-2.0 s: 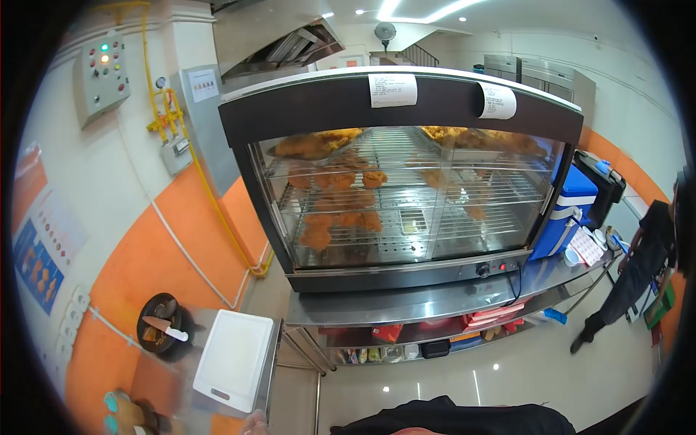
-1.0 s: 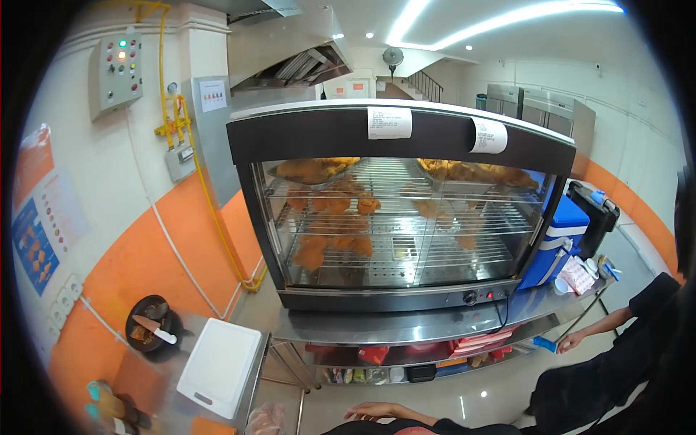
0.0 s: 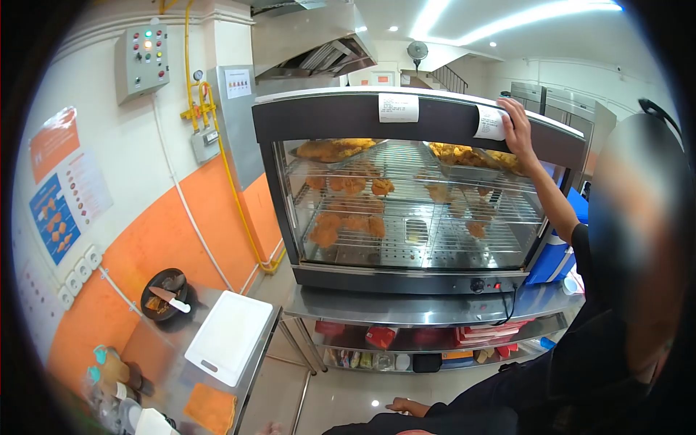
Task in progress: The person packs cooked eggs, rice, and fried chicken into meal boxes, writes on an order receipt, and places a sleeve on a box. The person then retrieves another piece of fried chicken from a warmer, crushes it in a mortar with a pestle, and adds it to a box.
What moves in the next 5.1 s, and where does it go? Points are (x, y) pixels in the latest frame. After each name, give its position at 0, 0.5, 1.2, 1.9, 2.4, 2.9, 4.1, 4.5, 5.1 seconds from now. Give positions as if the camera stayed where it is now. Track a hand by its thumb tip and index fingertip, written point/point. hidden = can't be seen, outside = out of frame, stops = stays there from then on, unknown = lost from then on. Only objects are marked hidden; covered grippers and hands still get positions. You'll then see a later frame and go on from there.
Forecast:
left hand: (274, 405)/(273, 403) outside outside unknown
right hand: (387, 408)/(391, 408) (368, 434)/outside outside unknown

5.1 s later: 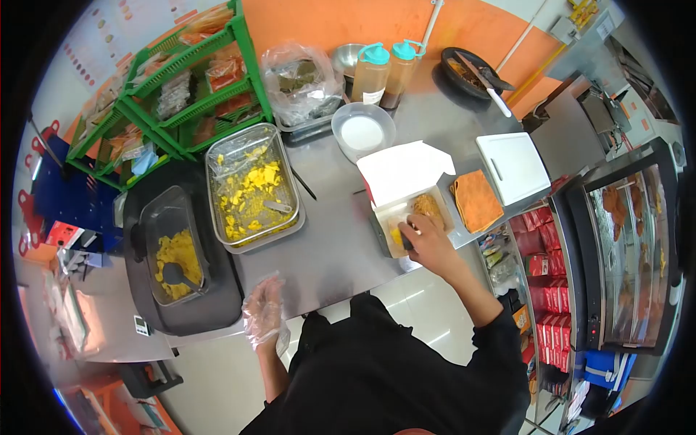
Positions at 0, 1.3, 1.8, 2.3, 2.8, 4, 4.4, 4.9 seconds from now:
small black measuring scoop: (407, 236) (400, 216) (247, 175) (246, 164) (233, 187) (239, 222) (288, 209) (394, 221)
left hand: (273, 285)/(272, 278) (258, 284)/(257, 281) (239, 276)/(241, 269) (234, 281)/(234, 273) (235, 290)/(233, 279) (235, 263)/(223, 247) (247, 285)/(239, 270) (303, 282)/(292, 270)
right hand: (411, 245)/(404, 226) (400, 233)/(394, 198) (252, 184)/(231, 171) (242, 174)/(245, 169) (235, 201)/(235, 196) (235, 226)/(241, 224) (294, 215)/(299, 215) (403, 240)/(406, 240)

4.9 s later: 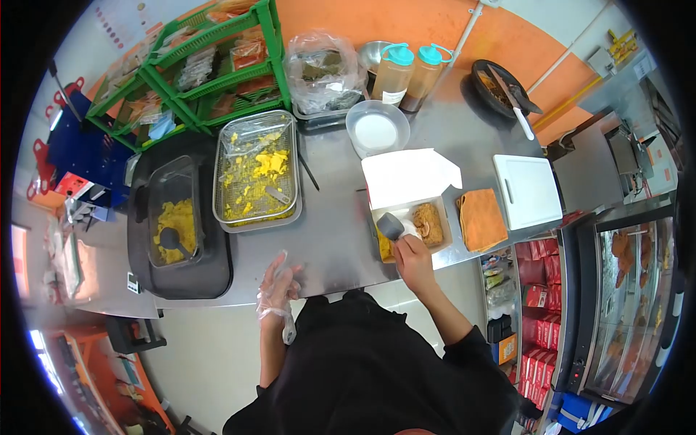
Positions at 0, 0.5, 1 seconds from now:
small black measuring scoop: (390, 226) (334, 209) (241, 172)
left hand: (287, 270)/(280, 256) (252, 280)/(246, 267) (217, 306)/(222, 298)
right hand: (395, 247)/(398, 247) (339, 223)/(347, 227) (286, 216)/(301, 207)

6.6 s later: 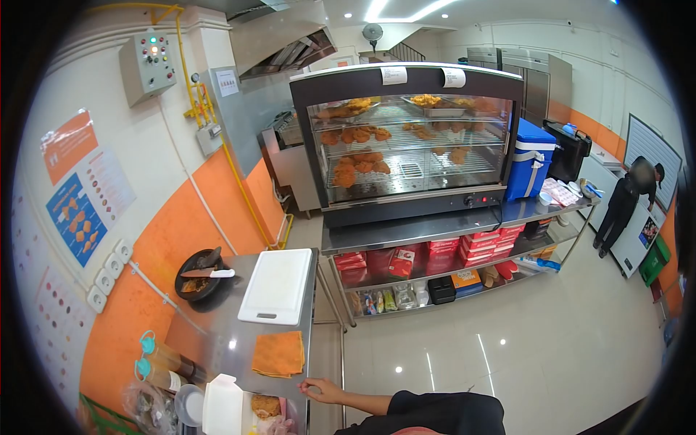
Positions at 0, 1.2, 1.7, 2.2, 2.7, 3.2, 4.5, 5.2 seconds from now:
right hand: (303, 388)/(304, 388) (304, 389)/(304, 388) (301, 390)/(301, 387) (297, 382)/(299, 388) (298, 377)/(301, 384) (297, 377)/(301, 384) (386, 264)/(393, 257) (352, 250)/(356, 247)

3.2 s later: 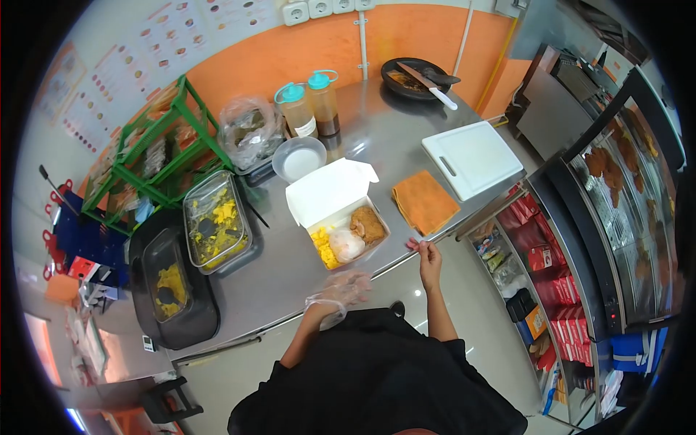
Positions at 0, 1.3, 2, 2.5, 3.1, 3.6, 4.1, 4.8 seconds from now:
red and white paper meal box: hidden hidden (532, 207) (533, 216) (477, 278) (376, 316) (327, 340) (388, 233)
left hand: (367, 280)/(366, 275) (478, 286)/(471, 291) (453, 308)/(452, 308) (455, 302)/(454, 302) (447, 287)/(423, 262) (337, 336)/(321, 304) (289, 346)/(288, 326) (350, 262)/(361, 243)
right hand: (421, 240)/(414, 248) (533, 246)/(541, 249) (532, 206)/(536, 208) (525, 222)/(527, 219) (508, 287)/(506, 277) (409, 304)/(401, 284) (358, 336)/(344, 303) (426, 209)/(397, 215)

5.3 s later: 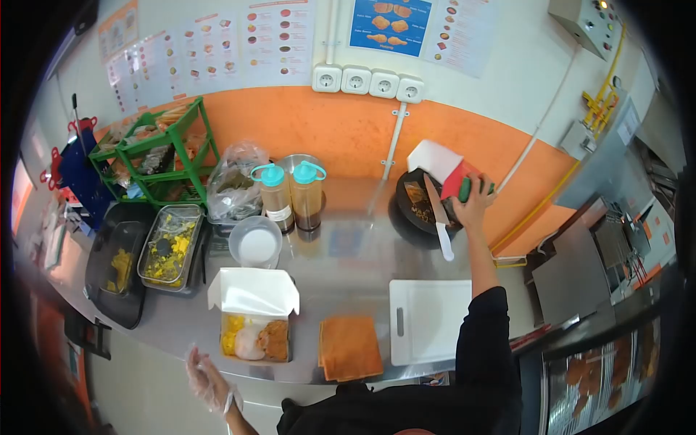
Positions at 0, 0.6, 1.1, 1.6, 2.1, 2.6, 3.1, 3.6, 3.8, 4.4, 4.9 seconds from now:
red and white paper meal box: (448, 174) (445, 168) (441, 195) (307, 388) (363, 342) (354, 313) (356, 313) (340, 322) (337, 321) (338, 329) (337, 332)
fried chicken piece: (275, 339) (275, 339) (275, 339) (275, 339) (275, 339) (276, 343) (279, 343) (324, 341) (357, 361) stops
left hand: (203, 358)/(191, 347) (208, 367)/(196, 361) (213, 363)/(203, 353) (274, 417)/(253, 387) (254, 349)/(248, 336) (273, 329)/(263, 324) (280, 334)/(267, 322) (326, 335)/(311, 322) (365, 343)/(347, 335) (343, 352)/(340, 335) (249, 351)/(247, 328)
right hand: (455, 193)/(471, 172) (452, 180)/(467, 166) (476, 208)/(447, 201) (345, 386)/(339, 375) (402, 354)/(399, 341) (390, 319)/(393, 310) (389, 326)/(394, 312) (371, 338)/(376, 323) (372, 341)/(373, 328) (367, 334)/(366, 326) (368, 334)/(368, 324)

